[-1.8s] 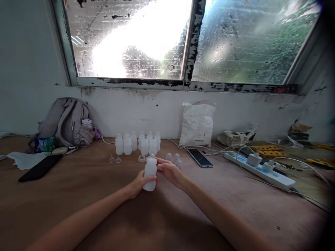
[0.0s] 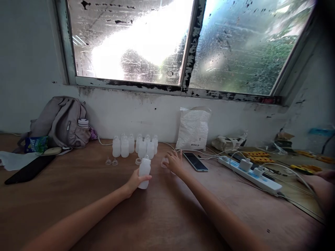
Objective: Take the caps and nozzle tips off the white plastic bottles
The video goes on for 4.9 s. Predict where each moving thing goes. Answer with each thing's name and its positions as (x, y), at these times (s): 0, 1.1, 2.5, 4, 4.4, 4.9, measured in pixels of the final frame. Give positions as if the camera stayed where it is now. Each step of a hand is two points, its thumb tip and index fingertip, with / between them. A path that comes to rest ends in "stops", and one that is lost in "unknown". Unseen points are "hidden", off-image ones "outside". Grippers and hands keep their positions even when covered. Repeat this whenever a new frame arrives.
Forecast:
white plastic bottle: (144, 174) (148, 182) (152, 184) (134, 147) stops
clear dome cap: (165, 162) (165, 180) (166, 183) (136, 136) (136, 139) (134, 139)
left hand: (153, 176)/(148, 173) (150, 191)/(150, 177) (155, 194)/(154, 179) (141, 139)/(138, 135) (140, 143)/(138, 139) (139, 142)/(138, 138)
right hand: (164, 162)/(164, 159) (164, 164)/(162, 174) (161, 166)/(158, 171) (156, 176)/(154, 174) stops

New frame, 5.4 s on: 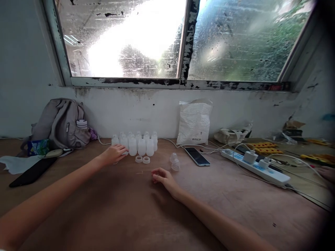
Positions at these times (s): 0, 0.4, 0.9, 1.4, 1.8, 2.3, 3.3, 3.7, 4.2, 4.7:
clear nozzle tip: (118, 160) (120, 159) (146, 175) (145, 171) (144, 173) (144, 172) stops
white screw ring: (147, 160) (147, 160) (147, 159) (146, 170) (145, 172) (145, 171) (144, 170) (143, 169) (146, 169) (146, 171)
left hand: (127, 155)/(129, 153) (122, 157)/(120, 158) (147, 175)/(148, 170) (145, 177)/(145, 162) (146, 180)/(146, 166) (147, 176)/(147, 166) (147, 175)/(146, 167) (146, 173)/(144, 167) (146, 169)/(145, 168) (145, 174)/(147, 168)
right hand: (153, 175)/(152, 173) (153, 171)/(152, 170) (151, 162)/(149, 161) (148, 175)/(146, 168) (148, 175)/(145, 170) (148, 167)/(146, 168) (149, 170)/(149, 171) (149, 170)/(150, 171) (150, 166)/(148, 164) (150, 174)/(148, 170)

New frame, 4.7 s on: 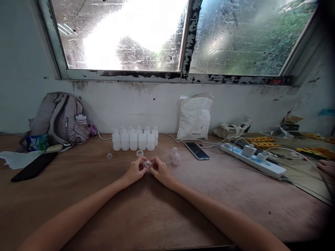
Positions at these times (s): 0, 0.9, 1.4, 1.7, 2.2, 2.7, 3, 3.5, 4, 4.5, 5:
white plastic bottle: (142, 142) (142, 142) (142, 142) (142, 142) (142, 142) (142, 142) (142, 142) (142, 142) (142, 142) (143, 142) (149, 165)
clear nozzle tip: (148, 165) (147, 166) (148, 166) (147, 165) (145, 167) (147, 164) (147, 167) (147, 168) (158, 157) (157, 157) (160, 157)
white screw ring: (148, 165) (147, 164) (148, 164) (147, 164) (145, 166) (147, 162) (147, 163) (146, 164) (154, 158) (153, 159) (157, 159)
left hand: (146, 168)/(148, 162) (146, 166)/(148, 164) (146, 167)/(148, 163) (146, 166)/(147, 162) (145, 168)/(145, 166) (147, 165)/(147, 161) (146, 166)/(147, 161) (143, 165)/(147, 160) (142, 140)/(143, 136) (144, 135)/(142, 135) (150, 156)/(148, 156)
right hand: (151, 167)/(149, 164) (150, 165)/(150, 165) (150, 167)/(149, 163) (150, 167)/(149, 163) (148, 169)/(147, 167) (151, 165)/(150, 159) (150, 165)/(150, 162) (150, 164)/(152, 159) (157, 158)/(161, 153) (156, 158)/(160, 154) (160, 155)/(164, 153)

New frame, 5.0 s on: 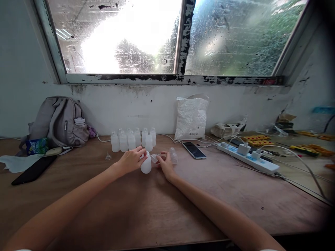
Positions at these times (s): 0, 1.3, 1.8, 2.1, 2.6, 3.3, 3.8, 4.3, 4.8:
clear nozzle tip: (158, 158) (155, 149) (155, 150) (155, 151) (156, 151) (157, 151) (157, 153) stops
left hand: (147, 157)/(145, 156) (152, 166)/(154, 159) (150, 164)/(153, 165) (151, 166)/(153, 166) (150, 164)/(152, 167) (151, 165)/(152, 167) (150, 166)/(152, 167) (148, 163)/(151, 168) (150, 166)/(152, 168)
right hand: (157, 155)/(161, 153) (158, 151)/(160, 146) (158, 152)/(160, 147) (158, 152)/(157, 148) (157, 155)/(152, 152) stops

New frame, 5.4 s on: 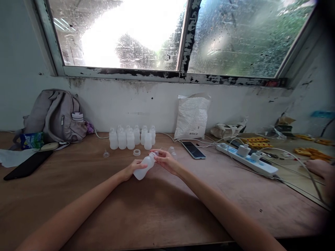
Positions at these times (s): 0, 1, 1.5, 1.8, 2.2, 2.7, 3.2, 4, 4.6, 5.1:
white plastic bottle: (143, 169) (145, 161) (145, 162) (146, 163) (146, 163) (154, 179) (151, 170) (147, 146) (145, 159) (150, 162)
clear nozzle tip: (155, 153) (156, 149) (155, 153) (156, 155) (155, 154) (162, 152) (157, 146) (149, 133) (148, 141) (158, 146)
white screw ring: (152, 156) (152, 154) (152, 156) (153, 158) (152, 157) (160, 159) (156, 152) (149, 137) (147, 147) (155, 151)
clear dome cap: (174, 156) (174, 156) (174, 156) (174, 156) (174, 156) (174, 156) (174, 156) (174, 156) (170, 156) (167, 150)
left hand: (148, 165)/(150, 168) (150, 167)/(147, 155) (151, 169)/(148, 159) (151, 170)/(149, 159) (150, 169)/(148, 159) (160, 174)/(162, 174) (157, 170)/(158, 168) (151, 153)/(146, 146) (150, 158)/(148, 153) (155, 163)/(154, 157)
right hand: (156, 157)/(151, 151) (159, 154)/(161, 164) (154, 159)/(153, 156) (153, 162)/(150, 155) (153, 160)/(151, 154) (153, 158)/(151, 158) (149, 150)/(150, 148) (148, 139)/(150, 139) (168, 161)/(168, 153) (168, 152)/(169, 145)

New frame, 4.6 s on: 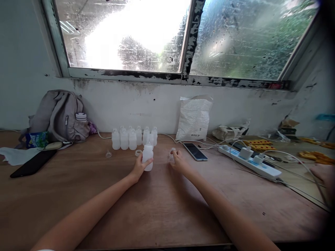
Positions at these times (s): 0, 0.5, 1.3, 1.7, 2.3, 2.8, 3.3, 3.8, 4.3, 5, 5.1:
white plastic bottle: (148, 160) (152, 163) (154, 165) (160, 171) (159, 170) (160, 171) (159, 172) (158, 174) (159, 174) (160, 172) (160, 171)
clear nozzle tip: (150, 142) (160, 147) (164, 152) (175, 166) (175, 167) (175, 169) (175, 172) (174, 173) (174, 173) (174, 167) (175, 166)
white screw ring: (149, 148) (158, 152) (161, 156) (170, 168) (170, 169) (171, 171) (170, 172) (169, 173) (170, 173) (170, 169) (171, 168)
clear dome cap: (172, 158) (169, 151) (166, 152) (176, 166) (175, 167) (175, 170) (175, 172) (174, 173) (174, 173) (174, 168) (175, 166)
left hand: (152, 159)/(150, 154) (157, 164)/(156, 158) (158, 168)/(158, 162) (162, 179)/(158, 167) (163, 179)/(159, 168) (162, 180)/(159, 168) (162, 181)/(158, 170) (162, 183)/(157, 171) (163, 183)/(158, 172) (164, 181)/(160, 168) (164, 180)/(161, 167)
right hand: (170, 162)/(170, 154) (170, 154)/(171, 146) (167, 156)/(165, 147) (171, 148)/(172, 161) (172, 148)/(165, 162) (169, 151)/(167, 164) (166, 153)/(166, 166) (164, 156)/(165, 167) (163, 159)/(167, 167) (168, 150)/(169, 158) (174, 147)/(173, 153)

